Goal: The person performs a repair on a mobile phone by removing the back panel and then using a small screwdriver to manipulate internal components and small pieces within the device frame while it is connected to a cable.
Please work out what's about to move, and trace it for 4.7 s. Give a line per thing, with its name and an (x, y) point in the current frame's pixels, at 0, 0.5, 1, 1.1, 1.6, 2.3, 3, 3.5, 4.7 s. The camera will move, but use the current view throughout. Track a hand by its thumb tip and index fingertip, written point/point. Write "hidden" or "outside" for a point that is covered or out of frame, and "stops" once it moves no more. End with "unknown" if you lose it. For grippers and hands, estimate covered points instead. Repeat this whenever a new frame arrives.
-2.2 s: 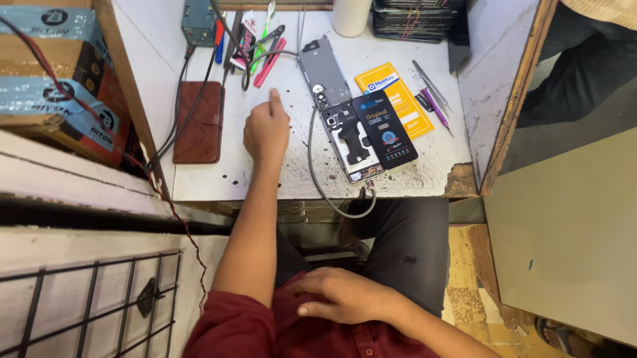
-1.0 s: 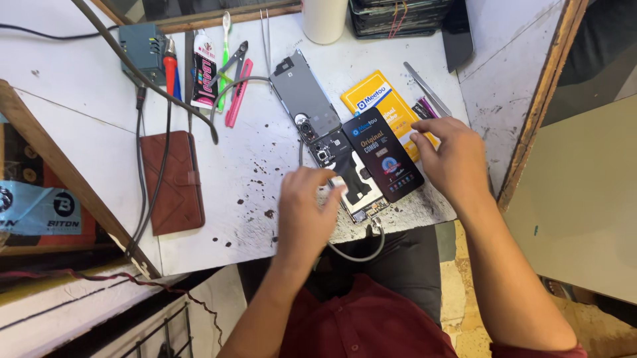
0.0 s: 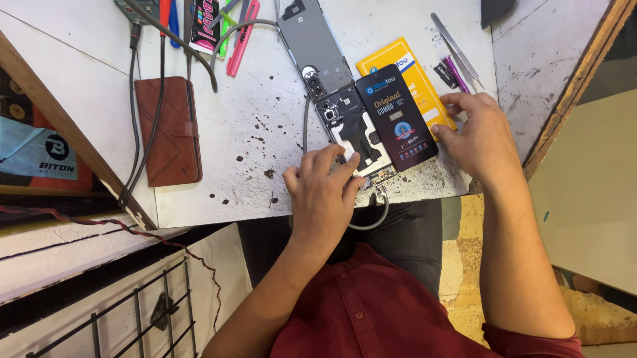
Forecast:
light blue phone back panel with grey inner side: (315, 45) (315, 45) (315, 45) (315, 45) (315, 45) (315, 45) (355, 101) (351, 141) (353, 143)
yellow screen package: (413, 87) (407, 97) (404, 98) (403, 101) (399, 107) (401, 112) stops
opened phone frame: (355, 134) (354, 141) (352, 140) (352, 142) (347, 146) (317, 151) stops
left hand: (364, 181)/(357, 158) (361, 189)/(355, 168) (368, 197)/(371, 189) (367, 198)/(371, 189) (362, 202)/(367, 192) (292, 100)/(285, 86) (323, 113)/(321, 102) (302, 135)/(300, 117) (300, 129)/(299, 123)
right hand: (435, 131)/(445, 100) (438, 140)/(443, 115) (441, 138)/(442, 119) (440, 140)/(440, 121) (435, 147)/(435, 128) (438, 133)/(439, 120) (406, 138)/(427, 98) (379, 153)/(386, 122) (393, 178)/(386, 144)

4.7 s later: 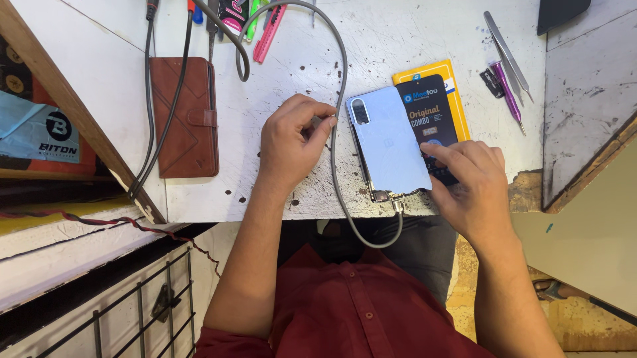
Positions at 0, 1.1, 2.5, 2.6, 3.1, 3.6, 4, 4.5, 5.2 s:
light blue phone back panel with grey inner side: (388, 141) (399, 116) (357, 37) stops
left hand: (333, 120)/(333, 114) (328, 118)/(328, 111) (324, 108)/(324, 103) (325, 97)/(325, 94) outside/(341, 18) (349, 3)/(342, 28) (352, 79)/(354, 78) (340, 130)/(361, 120) (341, 133)/(352, 133)
right hand: (427, 182)/(426, 146) (434, 122)/(456, 85) (462, 107)/(484, 87) (476, 133)/(496, 121) (462, 160)/(481, 158) (464, 160)/(475, 165) (470, 169)/(479, 173) (465, 168)/(475, 174) (463, 164)/(471, 173)

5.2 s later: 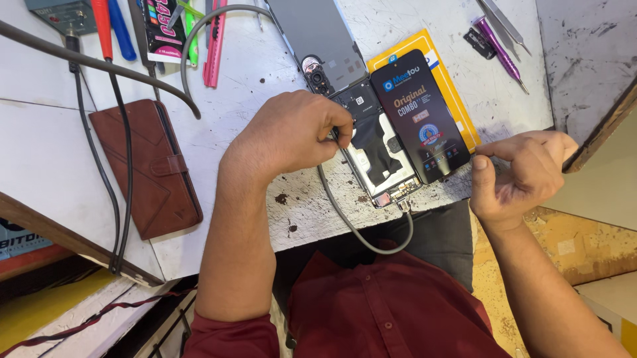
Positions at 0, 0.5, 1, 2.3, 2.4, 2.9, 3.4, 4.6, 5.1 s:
left hand: (328, 148)/(340, 144) (325, 151)/(337, 145) (325, 149)/(335, 144) (322, 148)/(332, 143) (323, 148)/(333, 142) (318, 141)/(331, 138) (315, 131)/(334, 130) (320, 77)/(334, 79) (319, 75)/(333, 78)
right hand: (472, 152)/(481, 155) (469, 152)/(478, 159) (467, 141)/(482, 134) (457, 138)/(476, 129) (457, 137)/(477, 129) (457, 146)/(473, 134) (452, 179)/(443, 166) (424, 186)/(437, 141) (419, 185)/(436, 135)

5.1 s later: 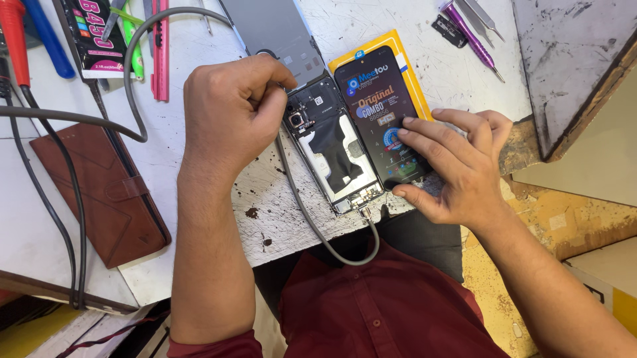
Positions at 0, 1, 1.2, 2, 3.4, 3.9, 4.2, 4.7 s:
purple precision screwdriver: (471, 37) (471, 37) (471, 37) (471, 37) (461, 42) (498, 14) (514, 14) (482, 43)
left hand: (271, 84)/(286, 87) (268, 81)/(286, 83) (269, 81)/(286, 81) (268, 83)/(286, 83) (266, 71)/(283, 35) (261, 67)/(278, 32) stops
right hand: (389, 190)/(402, 136) (403, 183)/(423, 142) (413, 157)/(435, 119) (401, 170)/(422, 124) (481, 65)/(485, 50) (492, 45)/(501, 40) (497, 53)/(498, 45) (458, 49)/(470, 34)

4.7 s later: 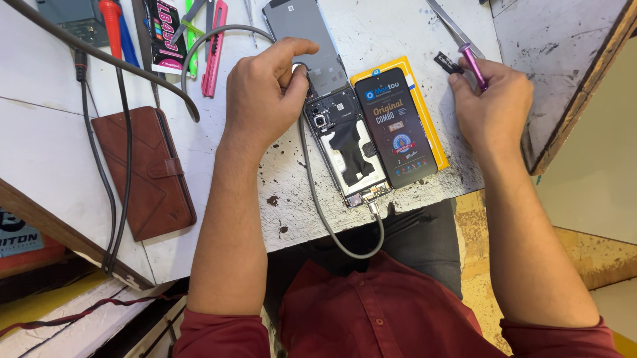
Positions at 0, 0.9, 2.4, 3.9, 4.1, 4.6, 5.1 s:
purple precision screwdriver: (475, 70) (470, 102) outside (513, 86) (488, 103) (370, 98) (449, 86)
left hand: (297, 70)/(312, 49) (298, 72)/(313, 56) (301, 62)/(312, 48) (303, 66)/(304, 56) (301, 67)/(302, 54) (294, 67)/(295, 56) (295, 67)/(296, 58)
right hand: (455, 75)/(466, 64) (459, 87)/(466, 90) outside (514, 82)/(481, 95) (481, 96)/(476, 88) (363, 111)/(405, 79) (436, 100)/(492, 76)

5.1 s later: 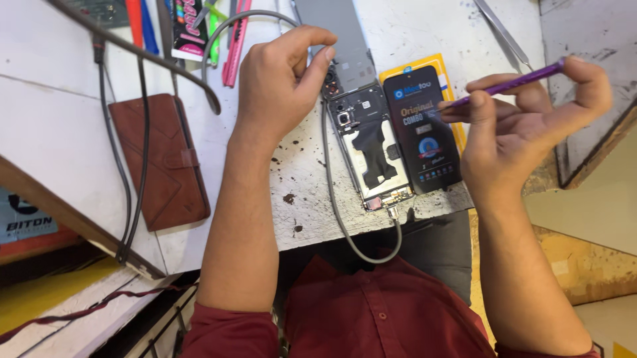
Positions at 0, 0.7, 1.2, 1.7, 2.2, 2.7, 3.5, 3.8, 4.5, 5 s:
purple precision screwdriver: (503, 87) (509, 121) (466, 108) (354, 151) (339, 162) (334, 165) (332, 165) (331, 164) (339, 182) (340, 184)
opened phone frame: (370, 146) (370, 146) (370, 146) (370, 146) (370, 146) (370, 146) (370, 146) (370, 146) (377, 126) (378, 126)
left hand: (329, 52)/(331, 42) (348, 67)/(347, 56) (387, 142)/(382, 137) (330, 59)/(310, 76) (323, 51)/(306, 70) (332, 50)/(313, 69) (338, 56)/(320, 74) (341, 57)/(322, 74) (381, 95)/(369, 108) (376, 88)/(370, 109)
right hand: (478, 99)/(550, 78) (489, 127)/(570, 105) (440, 116)/(521, 98) (339, 156)/(352, 145) (330, 146)/(352, 161) (338, 143)/(352, 157) (335, 148)/(349, 157) (335, 145)/(349, 157) (350, 162)/(354, 145) (347, 162)/(355, 143)

